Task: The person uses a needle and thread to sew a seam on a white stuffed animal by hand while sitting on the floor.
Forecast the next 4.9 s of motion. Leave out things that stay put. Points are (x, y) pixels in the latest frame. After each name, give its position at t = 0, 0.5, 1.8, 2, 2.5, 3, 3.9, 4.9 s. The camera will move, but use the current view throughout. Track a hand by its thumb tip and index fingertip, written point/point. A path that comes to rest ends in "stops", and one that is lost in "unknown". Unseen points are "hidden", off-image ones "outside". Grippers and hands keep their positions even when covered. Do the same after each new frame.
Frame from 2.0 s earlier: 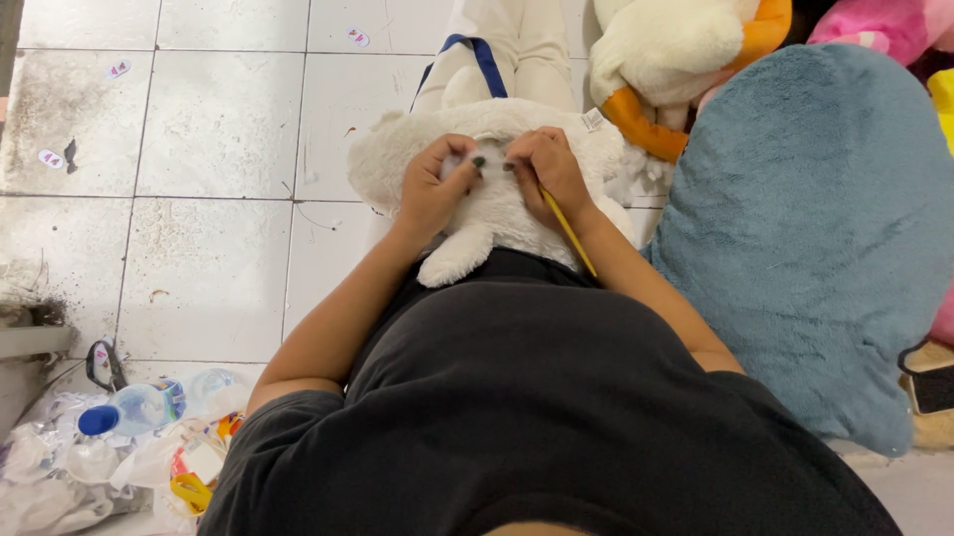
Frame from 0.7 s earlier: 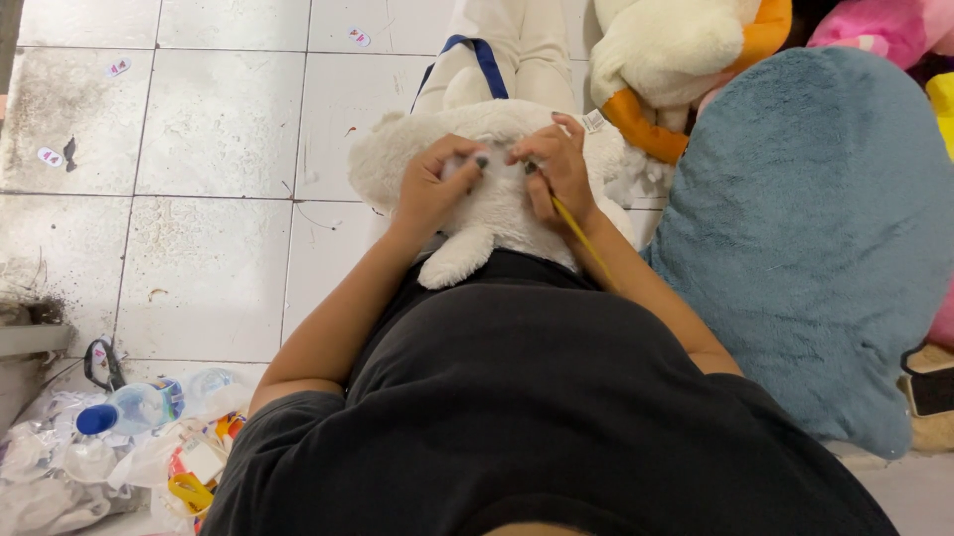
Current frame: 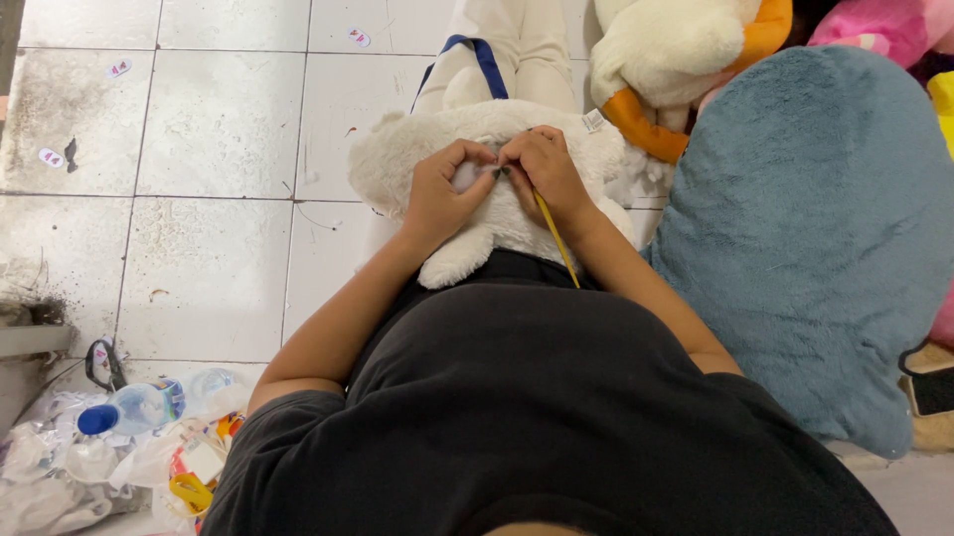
yellow paintbrush: (550, 223) (551, 224) (571, 223) (570, 222) (554, 227) (552, 220) stops
tuft of white stuffing fiber: (467, 174) (459, 170) (425, 151) (439, 155) (445, 159) (461, 165) (445, 153) (478, 171)
left hand: (496, 170)/(492, 157) (489, 161)/(487, 156) (421, 130)/(424, 123) (444, 139)/(447, 134) (471, 149)/(472, 135) (493, 160)/(478, 144) (452, 167)/(436, 147) (469, 180)/(462, 180)
right hand: (503, 163)/(499, 164) (501, 165)/(504, 155) (519, 174)/(501, 174) (521, 173)/(497, 173) (503, 172)/(489, 170) (502, 164)/(504, 159) (503, 172)/(505, 172) (513, 159)/(508, 160)

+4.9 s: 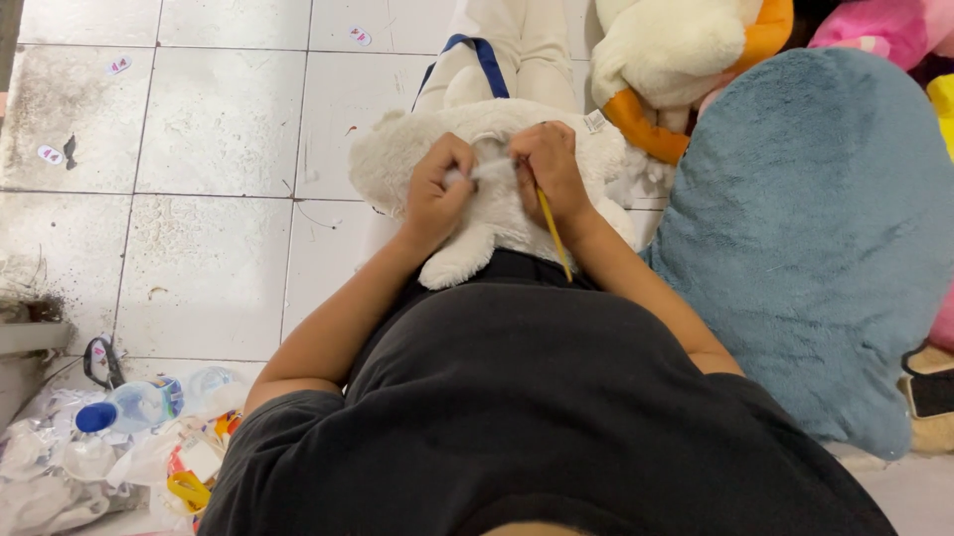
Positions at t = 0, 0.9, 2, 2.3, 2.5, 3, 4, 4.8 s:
yellow paintbrush: (549, 219) (574, 223) (549, 233) (548, 228) (566, 218) (547, 225) (619, 172) (584, 154)
tuft of white stuffing fiber: (480, 171) (426, 156) (480, 162) (481, 165) (470, 153) (480, 183) (468, 191) (468, 189)
left hand: (470, 180)/(463, 180) (432, 159)/(420, 147) (486, 170)/(463, 128) (489, 174)/(489, 161) (463, 158)/(463, 145) (489, 185)/(502, 164) (499, 186)/(476, 174) (498, 184)/(479, 175)
right hand: (514, 160)/(510, 161) (527, 171)/(506, 155) (508, 169)/(499, 151) (503, 168)/(505, 163) (521, 154)/(522, 152) (518, 165)/(496, 162) (556, 152)/(553, 169) (524, 144)/(526, 159)

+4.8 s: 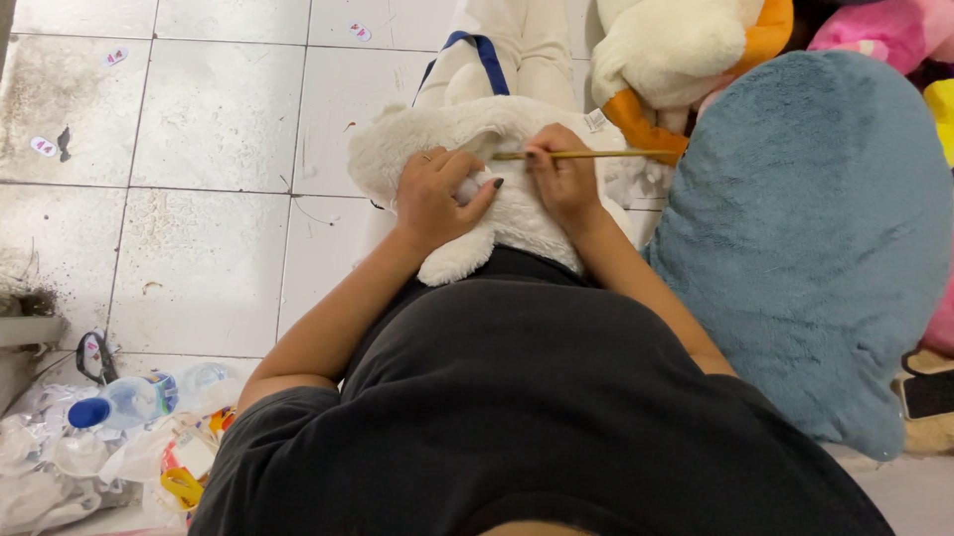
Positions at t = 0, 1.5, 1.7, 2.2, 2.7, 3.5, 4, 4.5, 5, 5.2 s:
yellow paintbrush: (584, 153) (577, 161) (613, 186) (588, 173) (595, 175) (594, 182) (630, 185) (633, 183) (626, 169) (581, 161)
left hand: (498, 182)/(479, 174) (493, 177)/(481, 174) (495, 180)/(484, 175) (486, 175)/(484, 161) (447, 163)/(464, 156) (518, 186)/(479, 135) (506, 194)/(468, 180) (510, 188)/(477, 175) (506, 184)/(477, 168) (503, 181)/(476, 168)
right hand: (525, 143)/(526, 157) (529, 149)/(533, 178) (588, 172)/(561, 182) (562, 163)/(541, 178) (562, 157)/(540, 172) (544, 166)/(536, 182) (632, 168)/(580, 175) (637, 167)/(585, 174) (621, 154)/(576, 167) (533, 152)/(524, 186)

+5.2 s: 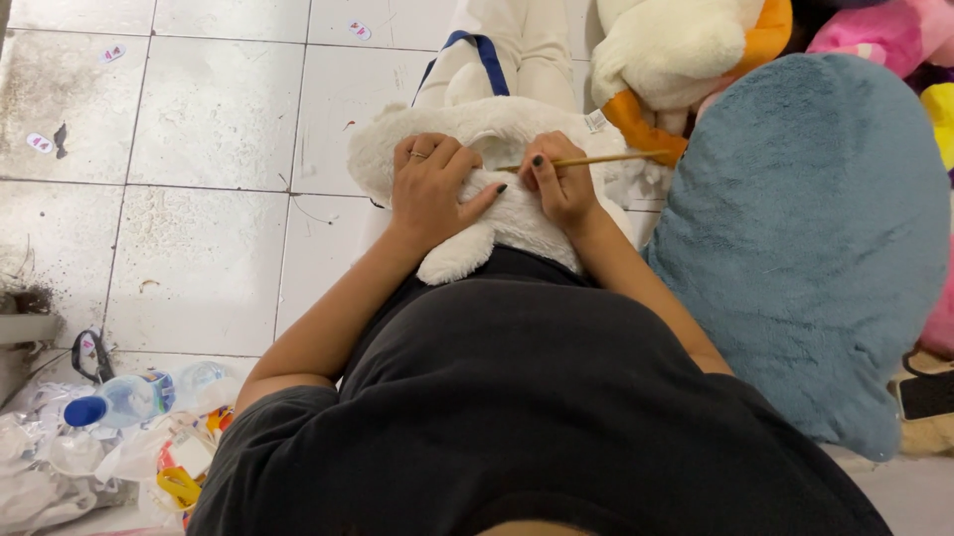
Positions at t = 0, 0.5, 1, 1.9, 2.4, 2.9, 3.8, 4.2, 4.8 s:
yellow paintbrush: (581, 161) (595, 149) (610, 147) (589, 155) (602, 165) (608, 178) (588, 174) (590, 159) (601, 172)
right hand: (533, 152)/(525, 185) (552, 140)/(532, 170) (592, 133)/(549, 155) (544, 145)/(523, 168) (581, 152)/(544, 172) (597, 164)/(555, 174) (555, 159)/(533, 180) (551, 142)/(534, 162) (585, 158)/(548, 167)

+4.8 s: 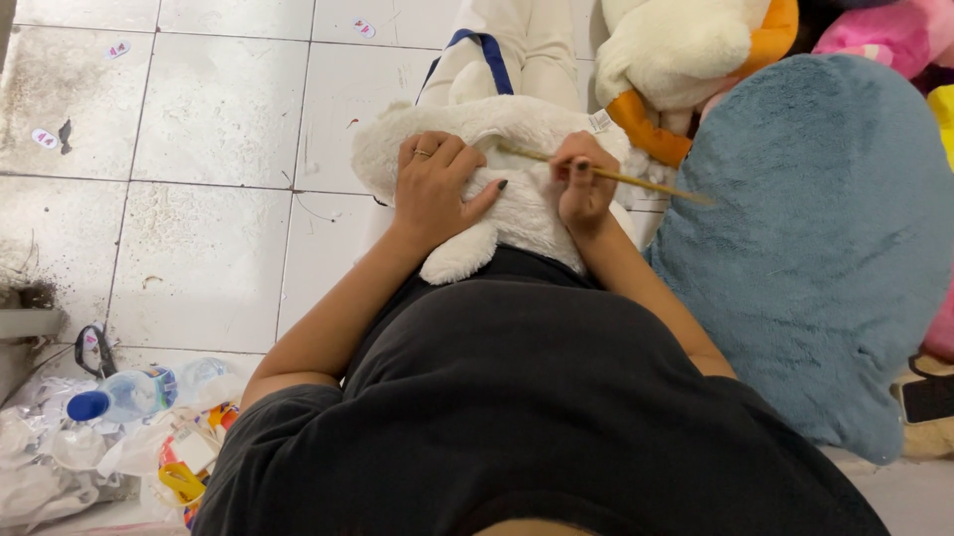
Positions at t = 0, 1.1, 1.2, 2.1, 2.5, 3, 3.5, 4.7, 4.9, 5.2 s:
yellow paintbrush: (604, 173) (604, 186) (582, 180) (588, 180) (599, 175) (613, 177) (616, 166) (605, 163) (629, 167) (609, 156)
right hand: (588, 159)/(551, 167) (588, 177)/(547, 174) (543, 173)/(523, 185) (556, 172)/(527, 179) (585, 165)/(544, 167) (599, 159)/(554, 170) (610, 152)/(559, 170) (566, 142)/(544, 173) (615, 149)/(569, 171) (585, 144)/(549, 171)

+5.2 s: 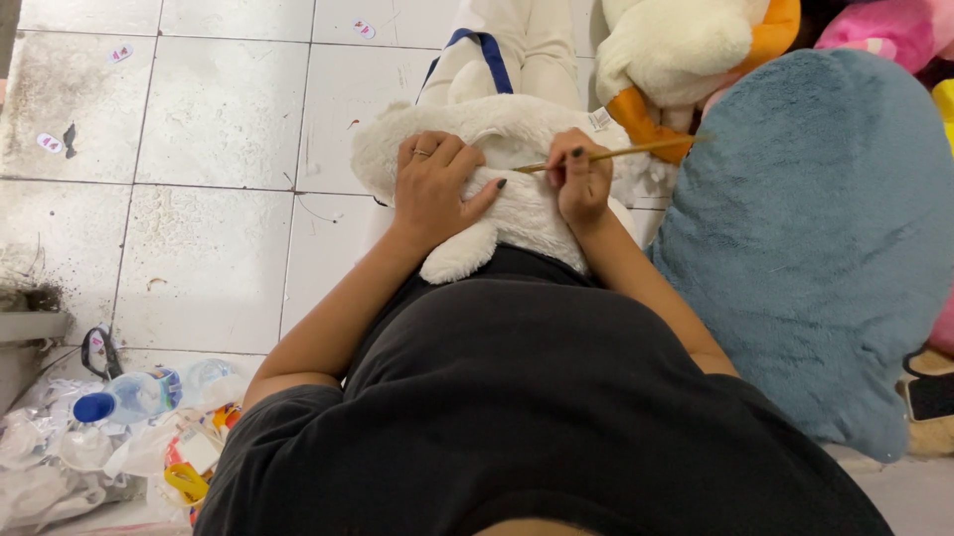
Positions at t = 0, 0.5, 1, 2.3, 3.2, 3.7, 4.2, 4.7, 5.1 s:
yellow paintbrush: (608, 155) (623, 162) (627, 162) (624, 160) (601, 149) (600, 153) (603, 152) (600, 152) (593, 151)
right hand: (584, 143)/(549, 170) (602, 144)/(560, 170) (619, 144)/(572, 165) (626, 144)/(575, 156) (571, 137)/(543, 163) (573, 140)/(542, 164) (579, 137)/(547, 160) (571, 140)/(540, 161) (554, 137)/(536, 161)

